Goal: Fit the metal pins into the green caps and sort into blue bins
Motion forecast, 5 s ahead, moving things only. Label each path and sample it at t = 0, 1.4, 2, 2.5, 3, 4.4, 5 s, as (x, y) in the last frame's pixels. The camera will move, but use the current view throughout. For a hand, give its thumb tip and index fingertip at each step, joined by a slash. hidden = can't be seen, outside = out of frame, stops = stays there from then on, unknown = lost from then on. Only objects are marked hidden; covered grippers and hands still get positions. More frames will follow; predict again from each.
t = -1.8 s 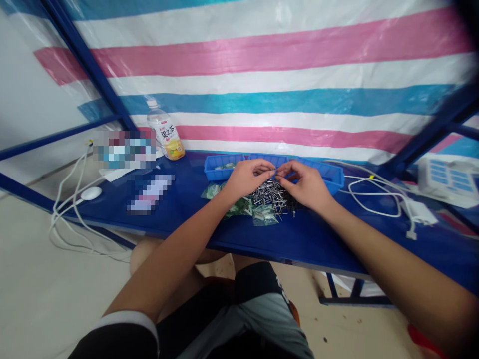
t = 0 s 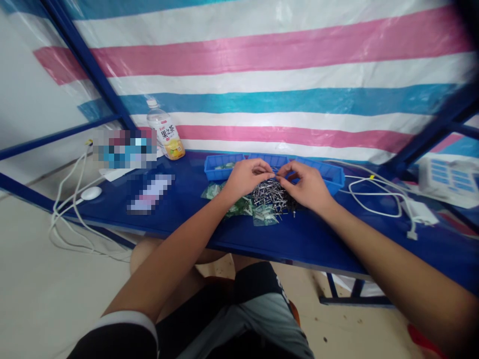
thin silver metal pin: (275, 176) (273, 175) (275, 171) (277, 173) (287, 158) hidden hidden
left hand: (273, 176)/(271, 174) (271, 175)/(273, 172) (271, 176)/(269, 172) (276, 172)/(272, 162) (279, 186)/(277, 181) (269, 187)/(274, 187) (275, 180)/(280, 180)
right hand: (280, 179)/(280, 178) (274, 181)/(273, 175) (281, 175)/(279, 171) (278, 179)/(276, 185) (289, 160)/(285, 169) (288, 187)/(287, 189) (286, 176)/(285, 176)

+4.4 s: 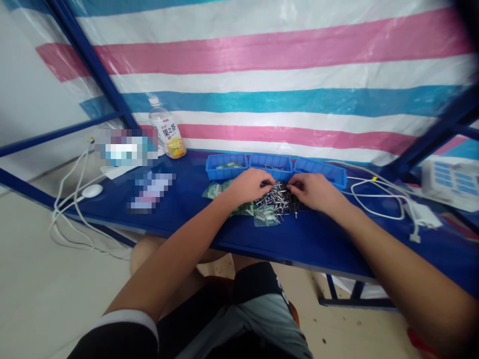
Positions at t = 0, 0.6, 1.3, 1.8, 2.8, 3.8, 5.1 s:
left hand: (271, 187)/(275, 187) (277, 180)/(282, 180) (277, 177)/(281, 171) (275, 178)/(283, 174) (275, 183)/(280, 179) (272, 177)/(280, 166) (276, 182)/(285, 161)
right hand: (290, 187)/(289, 189) (288, 177)/(287, 176) (288, 177)/(285, 173) (284, 181)/(280, 179) (283, 188)/(285, 182) (282, 180)/(280, 178) (284, 187)/(284, 177)

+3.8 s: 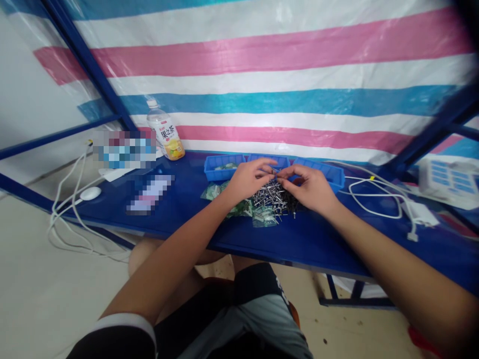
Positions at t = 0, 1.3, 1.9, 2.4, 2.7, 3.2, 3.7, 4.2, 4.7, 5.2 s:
left hand: (270, 178)/(278, 166) (274, 182)/(282, 161) (277, 178)/(278, 181) (275, 179)/(285, 176) (274, 179)/(279, 175) (274, 182)/(270, 176) (274, 181)/(271, 173) (276, 181)/(274, 172) (279, 178)/(283, 173) (274, 179)/(281, 174)

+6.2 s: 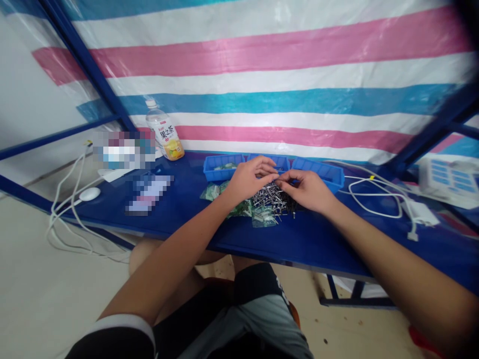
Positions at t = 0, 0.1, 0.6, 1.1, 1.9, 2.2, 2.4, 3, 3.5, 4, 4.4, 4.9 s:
left hand: (277, 177)/(276, 168) (277, 176)/(276, 165) (278, 194)/(279, 184) (271, 189)/(275, 186) (271, 185)/(275, 187) (270, 186)/(274, 187) (270, 185)/(276, 185) (278, 182)/(285, 180) (277, 180)/(278, 174) (281, 181)/(285, 172) (275, 178)/(280, 171) (271, 177)/(276, 167)
right hand: (278, 183)/(278, 186) (280, 181)/(280, 184) (302, 168)/(306, 174) (281, 188)/(276, 190) (281, 194)/(280, 194) (282, 197)/(278, 197) (284, 196)/(278, 194) (285, 177)/(286, 174) (286, 180)/(280, 173) (286, 177)/(283, 174) (280, 182)/(275, 178) (280, 177)/(278, 173)

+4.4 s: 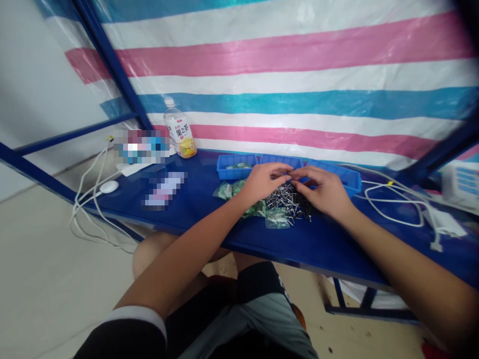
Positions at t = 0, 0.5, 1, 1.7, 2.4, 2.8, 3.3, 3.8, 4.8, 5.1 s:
left hand: (290, 178)/(294, 171) (285, 178)/(290, 168) (283, 180)/(295, 167) (267, 176)/(285, 169) (276, 174)/(285, 169) (280, 172)/(287, 170) (287, 175)/(296, 169) (288, 172)/(289, 158) (291, 178)/(294, 160) (287, 178)/(296, 166)
right hand: (295, 182)/(289, 178) (295, 178)/(292, 173) (293, 183)/(292, 183) (288, 198)/(282, 188) (290, 191)/(286, 191) (295, 179)/(295, 175) (298, 174)/(304, 170) (298, 170)/(307, 166) (290, 180)/(296, 170) (290, 180)/(295, 171)

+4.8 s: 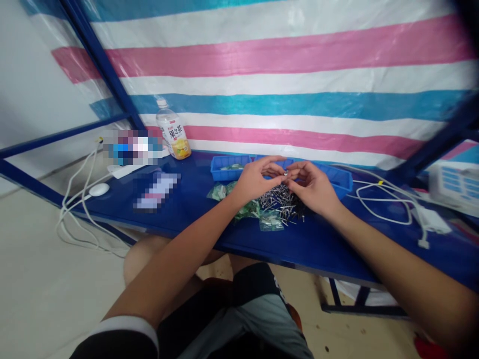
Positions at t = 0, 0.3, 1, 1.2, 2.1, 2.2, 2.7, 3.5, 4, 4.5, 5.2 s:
thin silver metal pin: (286, 175) (285, 173) (287, 170) (292, 161) hidden hidden hidden hidden hidden hidden hidden
left hand: (284, 179)/(287, 161) (280, 179)/(288, 167) (285, 179)/(282, 152) (282, 183)/(282, 170) (269, 175)/(277, 161) (270, 174)/(277, 161) (280, 178)/(290, 170) (279, 181)/(280, 180) (285, 177)/(284, 169) (283, 178)/(288, 178) (278, 185)/(281, 185)
right hand: (283, 181)/(289, 171) (284, 181)/(288, 171) (284, 178)/(284, 179) (289, 170)/(289, 175) (282, 192)/(278, 192) (284, 191)/(280, 193) (290, 176)/(292, 175) (290, 182)/(284, 180) (286, 177)/(285, 180) (283, 180)/(283, 179) (288, 168)/(292, 180)

